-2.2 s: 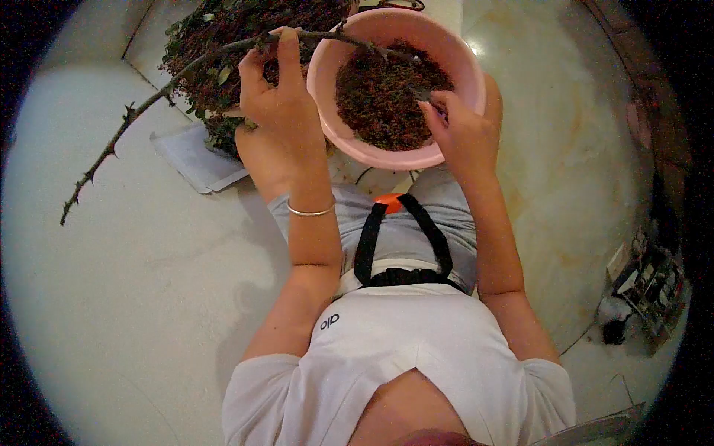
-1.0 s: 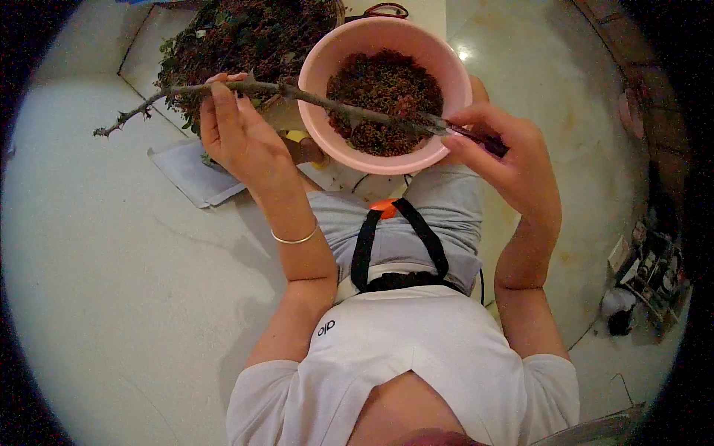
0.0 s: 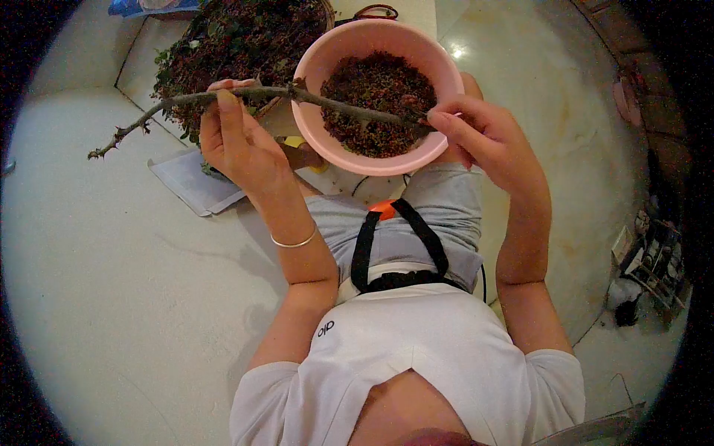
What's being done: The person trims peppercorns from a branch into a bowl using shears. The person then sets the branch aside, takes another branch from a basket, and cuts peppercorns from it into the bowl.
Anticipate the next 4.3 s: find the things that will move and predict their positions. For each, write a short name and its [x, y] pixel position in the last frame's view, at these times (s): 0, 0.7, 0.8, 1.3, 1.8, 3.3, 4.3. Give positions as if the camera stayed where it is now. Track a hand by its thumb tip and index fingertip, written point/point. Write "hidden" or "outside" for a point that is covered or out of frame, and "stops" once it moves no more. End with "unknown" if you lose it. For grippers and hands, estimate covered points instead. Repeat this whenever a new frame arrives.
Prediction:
bare thorny branch: [251, 93] [231, 85] [230, 84] [212, 82] [228, 83] [203, 125] [237, 114]
small dark shears: [440, 126] [430, 100] [428, 99] [423, 111] [427, 133] [420, 115] [435, 110]
left hand: [220, 92]/[227, 82] [250, 73]/[248, 68] [254, 73]/[249, 69] [279, 76]/[273, 71] [246, 79]/[247, 71] [284, 101]/[275, 95] [214, 116]/[210, 100]
right hand: [438, 117]/[433, 118] [425, 104]/[437, 87] [422, 105]/[436, 89] [418, 110]/[432, 103] [414, 116]/[423, 130] [403, 113]/[418, 111] [418, 102]/[419, 107]

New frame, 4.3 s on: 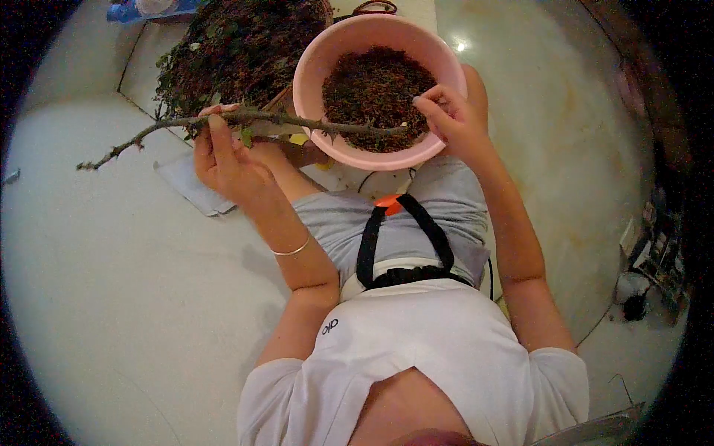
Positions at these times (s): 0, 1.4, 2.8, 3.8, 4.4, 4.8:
bare thorny branch: [240, 116] [142, 162] hidden hidden hidden hidden
left hand: [217, 119]/[213, 104] [155, 171]/[163, 176] [200, 57]/[197, 55] [193, 54]/[188, 53] [208, 75]/[200, 75] [202, 73]/[198, 72]
right hand: [416, 99]/[418, 104] [399, 115]/[400, 118] [394, 112]/[396, 114] [388, 125]/[390, 125] [400, 130]/[401, 131] [405, 130]/[407, 131]

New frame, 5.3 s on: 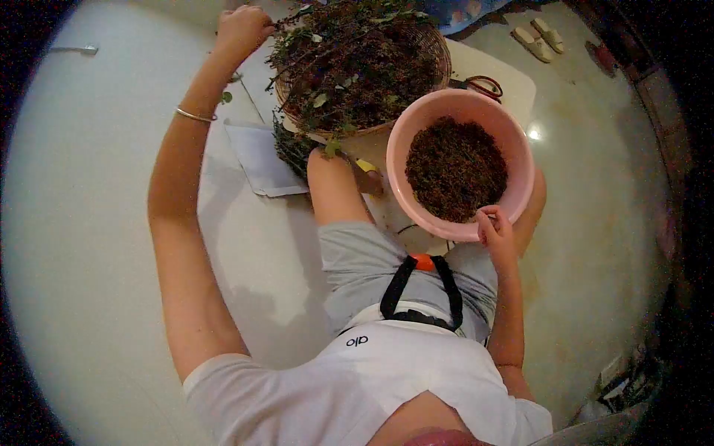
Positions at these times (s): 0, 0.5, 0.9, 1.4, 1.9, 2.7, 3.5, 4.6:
small dark shears: hidden hidden [502, 180] [502, 134] [550, 174] [566, 194] [559, 230] [481, 237]
leafy peppercorn branch: [296, 25] [301, 54] [310, 69] [379, 106] [390, 103] [425, 66] [401, 109] [372, 98]
left hand: [276, 24]/[266, 22] [281, 57]/[281, 58] [284, 72]/[278, 68] [307, 118]/[307, 106] [281, 117]/[280, 107] [414, 66]/[409, 61] [388, 72]/[398, 68] [327, 65]/[346, 61]
right hand: [478, 210]/[479, 211] [472, 216]/[472, 215] [485, 174]/[483, 176] [488, 120]/[492, 111] [536, 155]/[542, 149] [556, 184]/[545, 177] [570, 222]/[542, 206] [466, 245]/[473, 217]

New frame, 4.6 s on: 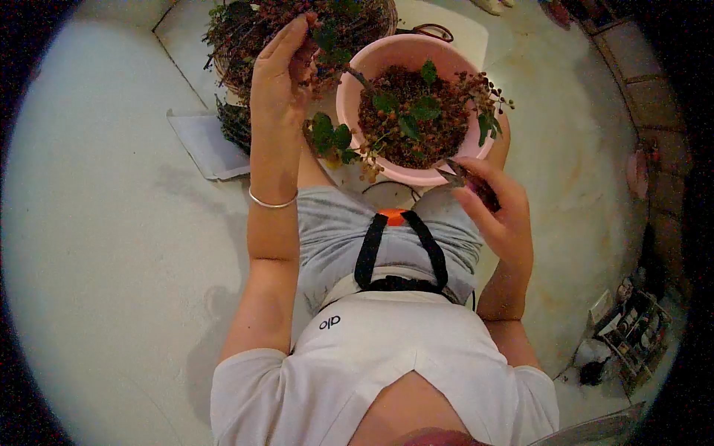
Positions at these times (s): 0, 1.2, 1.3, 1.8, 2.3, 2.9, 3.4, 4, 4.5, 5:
small dark shears: [469, 182] [439, 162] [435, 153] [450, 137] [449, 135] [446, 135] [462, 130] [462, 131] [462, 134] [475, 137]
leafy peppercorn branch: [335, 54] [366, 54] [372, 55] [371, 52] [370, 53] [352, 45] [349, 34] [348, 27] [371, 30] [365, 32]
left hand: [285, 22]/[305, 18] [337, 10]/[352, 24] [345, 12]/[359, 27] [353, 24]/[352, 19] [351, 29]/[350, 26] [330, 21]/[331, 18] [313, 12]/[323, 8] [313, 10]/[324, 7] [336, 7]/[343, 3] [336, 9]/[344, 6]
right hand: [455, 192]/[456, 162] [436, 163]/[442, 140] [437, 157]/[442, 135] [436, 132]/[441, 123] [434, 128]/[436, 123] [438, 134]/[444, 128] [447, 121]/[448, 117] [447, 126]/[449, 122] [449, 128]/[459, 128] [462, 133]/[464, 131]

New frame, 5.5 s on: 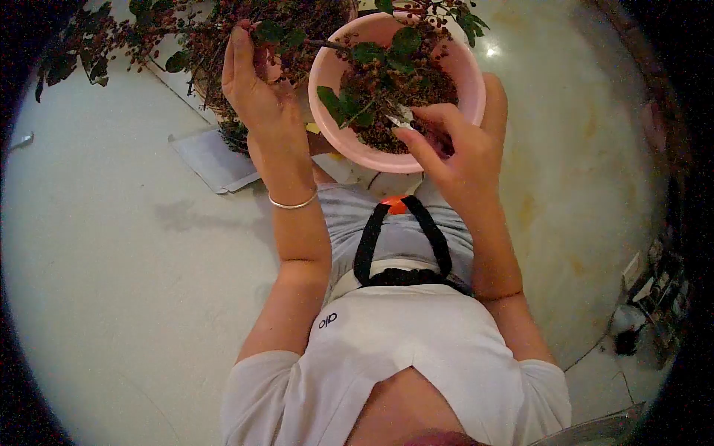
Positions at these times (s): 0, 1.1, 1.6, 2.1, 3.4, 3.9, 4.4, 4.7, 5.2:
small dark shears: [415, 125] [429, 107] [442, 128] [445, 124] [429, 124] [438, 133] [427, 145] [423, 150] [412, 148]
left hand: [236, 31]/[247, 17] [245, 30]/[255, 21] [237, 36]/[252, 21] [234, 40]/[257, 24] [237, 38]/[254, 24] [228, 41]/[255, 28] [232, 44]/[255, 28] [231, 46]/[252, 28] [235, 54]/[260, 31]
right hand: [403, 130]/[425, 110] [413, 105]/[434, 90] [423, 128]/[435, 115] [426, 123]/[439, 108] [424, 126]/[436, 104] [417, 133]/[425, 117] [410, 126]/[402, 135] [410, 124]/[401, 138] [405, 117]/[392, 128]

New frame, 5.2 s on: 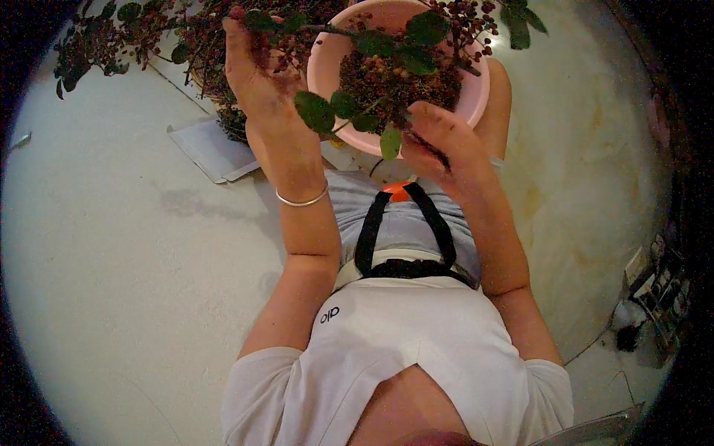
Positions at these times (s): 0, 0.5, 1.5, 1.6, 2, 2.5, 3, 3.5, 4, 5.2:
small dark shears: [424, 145] [430, 148] [427, 136] [434, 135] [443, 114] [434, 105] [455, 120] [442, 106] [442, 98] [451, 90]
leafy peppercorn branch: [288, 26] [288, 22] [285, 24] [284, 24] [288, 20] [297, 23] [299, 27] [305, 21] [303, 19] [302, 26]
left hand: [228, 39]/[256, 14] [223, 36]/[239, 8] [239, 23]/[254, 15] [242, 14]/[258, 2] [239, 13]/[259, 3] [291, 32]/[260, 6] [261, 19]/[266, 10] [256, 14]/[272, 3] [255, 13]/[270, 1] [279, 30]/[263, 10]
right hand: [418, 110]/[402, 122] [409, 104]/[396, 113] [419, 97]/[401, 103] [423, 99]/[417, 103] [439, 117]/[453, 95] [429, 109]/[443, 95] [447, 119]/[460, 106] [439, 111]/[451, 90] [442, 108]/[453, 93] [438, 91]/[457, 79]

